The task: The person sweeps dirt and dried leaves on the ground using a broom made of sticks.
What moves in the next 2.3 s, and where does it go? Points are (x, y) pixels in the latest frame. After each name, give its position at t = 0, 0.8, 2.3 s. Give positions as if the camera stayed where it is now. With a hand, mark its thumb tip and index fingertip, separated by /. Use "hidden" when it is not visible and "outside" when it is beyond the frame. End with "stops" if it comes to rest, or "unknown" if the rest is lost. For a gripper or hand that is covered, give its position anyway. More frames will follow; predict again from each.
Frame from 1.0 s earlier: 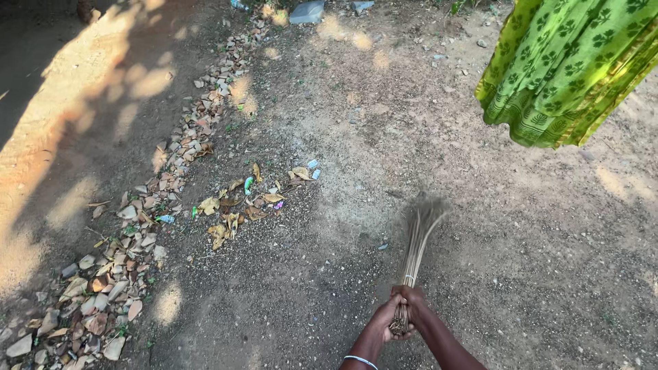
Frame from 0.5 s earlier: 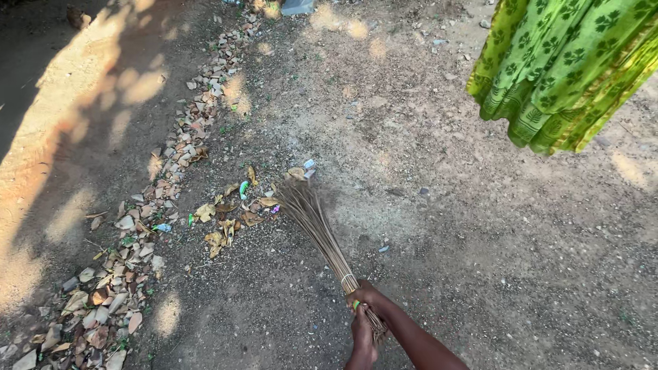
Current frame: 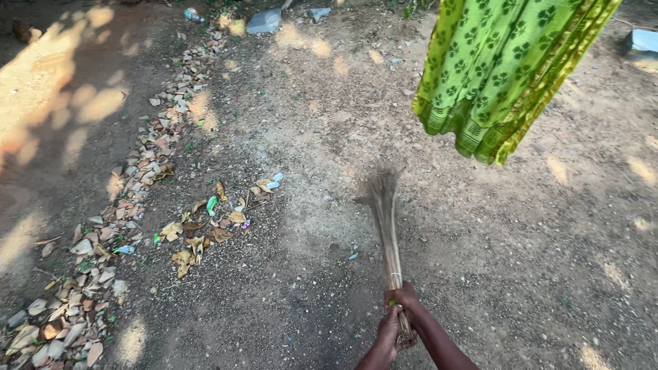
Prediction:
stick broom: (391, 252) (247, 262) (265, 211)
pile of dried leaves and litter: (213, 221) (175, 239) (177, 225)
left hand: (398, 304)/(408, 315) (265, 300)/(276, 300) (298, 251)/(305, 255)
right hand: (384, 297)/(395, 286) (248, 300)/(252, 299) (284, 253)/(285, 242)

